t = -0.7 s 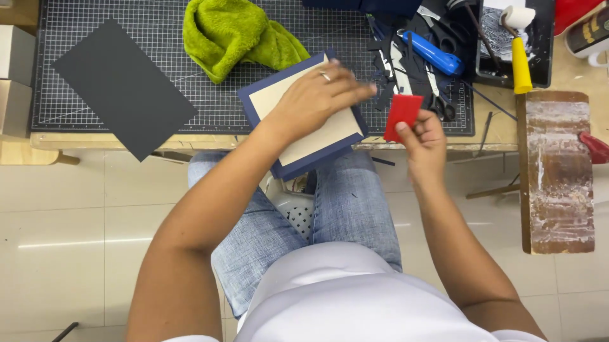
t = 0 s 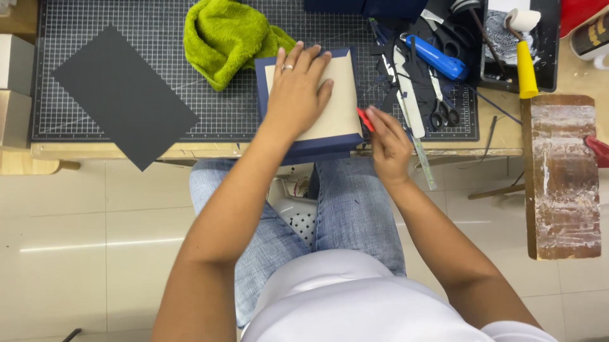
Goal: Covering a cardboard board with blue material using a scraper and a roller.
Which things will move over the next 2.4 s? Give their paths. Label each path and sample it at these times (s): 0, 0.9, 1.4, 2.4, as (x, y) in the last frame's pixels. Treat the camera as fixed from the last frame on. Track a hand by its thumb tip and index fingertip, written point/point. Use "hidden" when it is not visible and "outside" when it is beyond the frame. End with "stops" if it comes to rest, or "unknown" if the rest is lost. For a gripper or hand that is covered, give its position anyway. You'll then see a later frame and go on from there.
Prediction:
red plastic scraper: (366, 120) (372, 42) (363, 168) (389, 120)
left hand: (331, 80)/(329, 54) (336, 84)/(330, 61) (339, 82)/(332, 59) (374, 108)/(357, 60)
right hand: (373, 125)/(369, 112) (373, 57)/(374, 38) (376, 166)/(366, 162) (522, 65)/(534, 44)

